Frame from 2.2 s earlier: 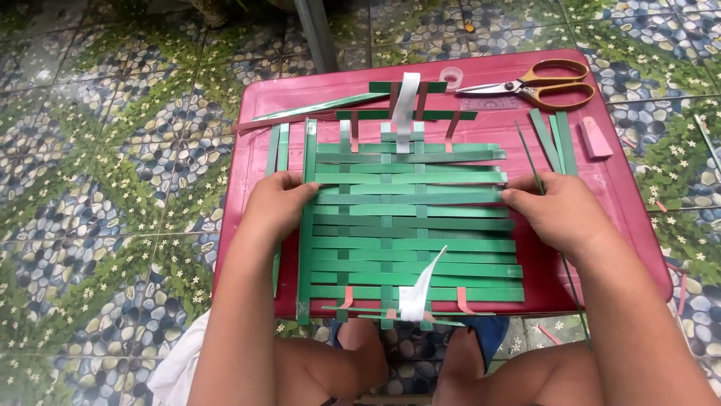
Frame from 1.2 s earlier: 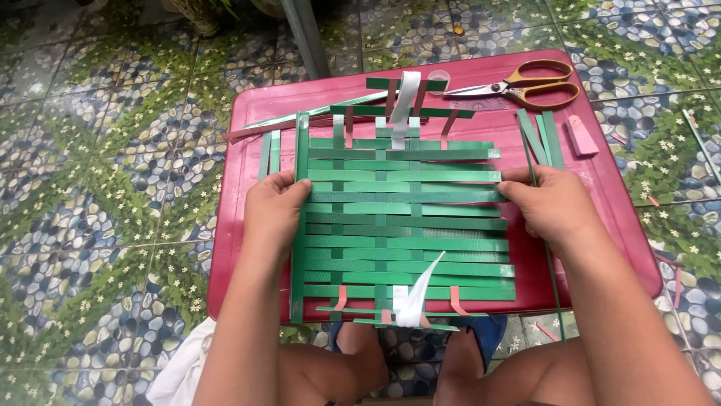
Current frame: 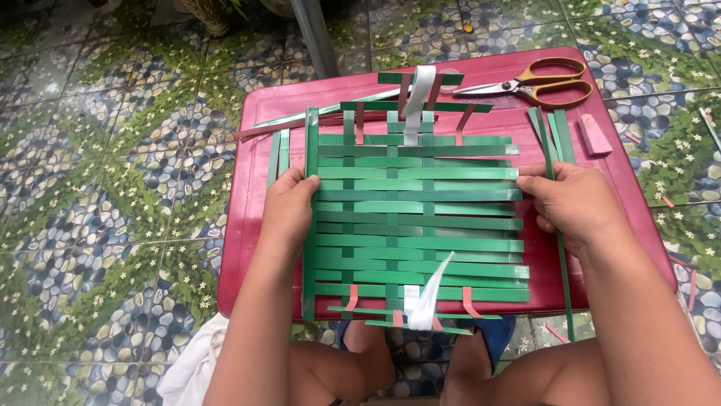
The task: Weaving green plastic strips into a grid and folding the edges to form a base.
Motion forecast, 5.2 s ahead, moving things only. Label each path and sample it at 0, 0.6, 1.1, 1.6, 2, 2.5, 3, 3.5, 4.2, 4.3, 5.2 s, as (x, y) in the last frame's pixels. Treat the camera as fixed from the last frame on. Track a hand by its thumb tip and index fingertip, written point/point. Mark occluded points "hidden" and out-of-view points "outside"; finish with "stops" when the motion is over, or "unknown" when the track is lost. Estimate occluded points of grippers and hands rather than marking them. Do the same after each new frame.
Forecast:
woven green strip grid: (410, 218) (407, 220) (406, 220) (406, 215) (404, 222) (404, 222) (403, 225) (407, 223) (417, 223) (417, 222) (392, 203)
green plastic strip: (559, 226) (556, 224) (552, 224) (551, 225) (573, 212) (601, 218) (558, 265) (554, 244) (553, 246) (553, 247) (521, 219)
left hand: (315, 180)/(326, 175) (308, 181)/(312, 196) (308, 188)/(309, 202) (318, 192)/(301, 181) (312, 190)/(299, 181) (350, 210)/(351, 187) (331, 224)/(303, 198) (320, 214)/(297, 196) (316, 205)/(305, 196) (317, 205)/(306, 198) (315, 198)/(292, 190)
right hand: (520, 181)/(524, 179) (515, 180)/(512, 176) (513, 178)/(507, 171) (513, 176)/(509, 169) (570, 152)/(529, 152) (590, 160)/(575, 156) (520, 213)/(514, 220) (515, 206)/(512, 201) (521, 213)/(514, 203) (522, 214)/(514, 203) (489, 187)/(486, 181)

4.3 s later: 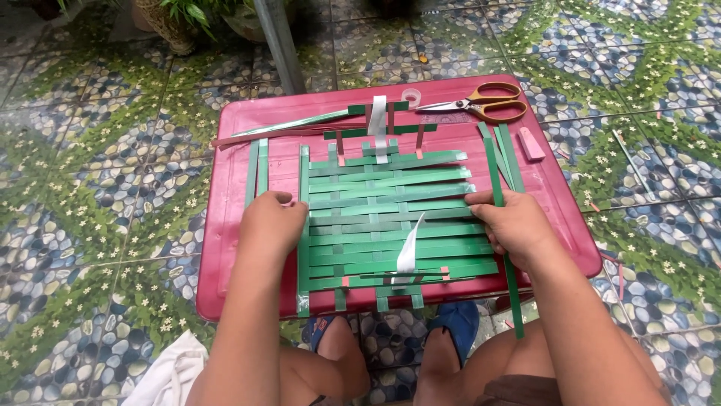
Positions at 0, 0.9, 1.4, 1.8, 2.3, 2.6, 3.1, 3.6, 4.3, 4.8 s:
woven green strip grid: (390, 219) (367, 202) (374, 202) stops
green plastic strip: (504, 235) (477, 214) (541, 229) (501, 216) (479, 228) (476, 228) stops
left hand: (298, 205)/(286, 201) (296, 198)/(272, 193) (379, 213)/(387, 192) (488, 304)/(466, 250) (455, 305)/(465, 254) (448, 309)/(462, 255) (449, 308)/(460, 255) (453, 310)/(463, 257) (467, 325)/(465, 260) (469, 330)/(466, 260)
right hand: (477, 208)/(471, 200) (449, 187)/(446, 183) (552, 188)/(521, 197) (514, 174)/(493, 182) (481, 198)/(493, 190) (477, 200)/(494, 185) (474, 201)/(494, 181) (470, 203)/(490, 183) (469, 204)/(490, 183) (472, 209)/(476, 193)

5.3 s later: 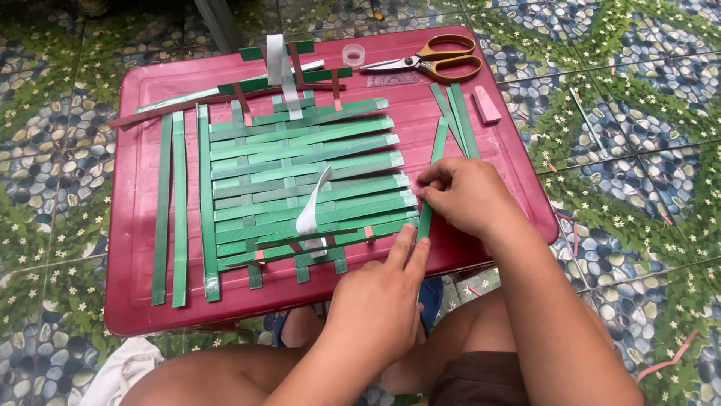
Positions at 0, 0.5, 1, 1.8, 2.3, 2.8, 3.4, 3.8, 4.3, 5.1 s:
green plastic strip: (427, 208) (425, 206) (426, 206) (413, 204) (420, 203) (420, 201) (431, 204) (421, 204) stops
left hand: (416, 305)/(421, 241) (414, 303)/(418, 238) (415, 303)/(420, 236) (413, 301)/(411, 236) (387, 305)/(411, 234) (417, 304)/(411, 236) (396, 203)/(414, 205) (383, 218)/(395, 220) (382, 212)/(393, 216) (381, 211)/(391, 214)
right hand: (422, 191)/(419, 187) (426, 213)/(425, 211) (423, 215)/(427, 212) (427, 203)/(421, 205) (417, 199)/(415, 197) (432, 179)/(429, 168) (435, 272)/(424, 292) (395, 290)/(388, 298) (399, 287)/(391, 297) (403, 285)/(395, 299)

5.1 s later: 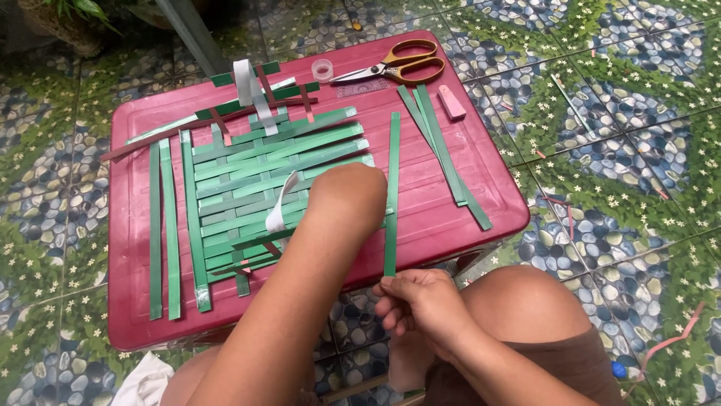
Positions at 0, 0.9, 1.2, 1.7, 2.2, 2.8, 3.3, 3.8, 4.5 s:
left hand: (354, 211)/(366, 213) (364, 200)/(379, 189) (368, 204)/(382, 186) (361, 190)/(371, 186) (355, 185)/(368, 185) (345, 177)/(365, 174) (350, 179)/(366, 170) (353, 180)/(349, 171) (358, 183)/(355, 181)

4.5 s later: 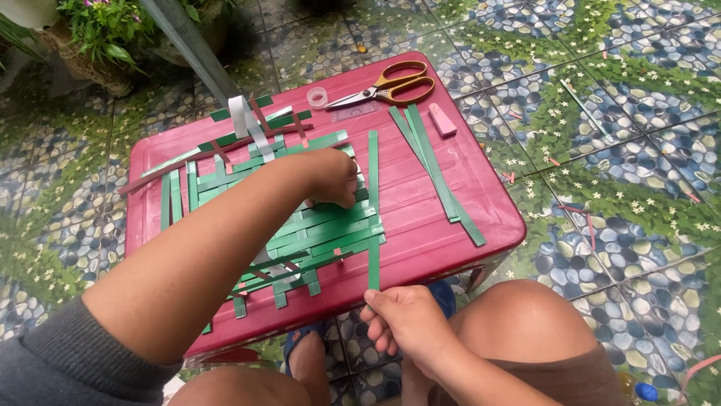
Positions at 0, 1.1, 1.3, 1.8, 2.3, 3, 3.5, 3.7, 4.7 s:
left hand: (348, 201)/(345, 199) (344, 193)/(336, 186) (348, 197)/(339, 187) (343, 177)/(342, 181) (355, 190)/(343, 184) (348, 176)/(339, 178) (353, 178)/(344, 178) (347, 175)/(341, 179) (350, 186)/(345, 180)

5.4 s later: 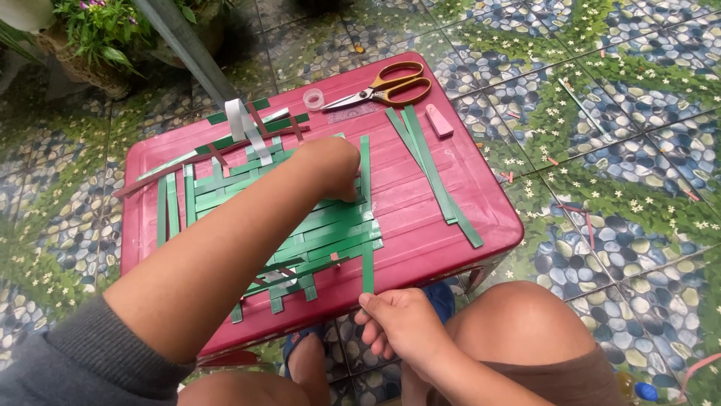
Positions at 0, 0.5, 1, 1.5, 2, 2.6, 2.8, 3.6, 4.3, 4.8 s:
left hand: (351, 195)/(341, 185) (352, 193)/(343, 183) (351, 193)/(344, 180) (350, 192)/(344, 177) (320, 176)/(327, 176) (325, 164)/(332, 170) (326, 158)/(328, 168) (332, 168)/(330, 168) (339, 170)/(331, 168) (341, 179)/(329, 175)

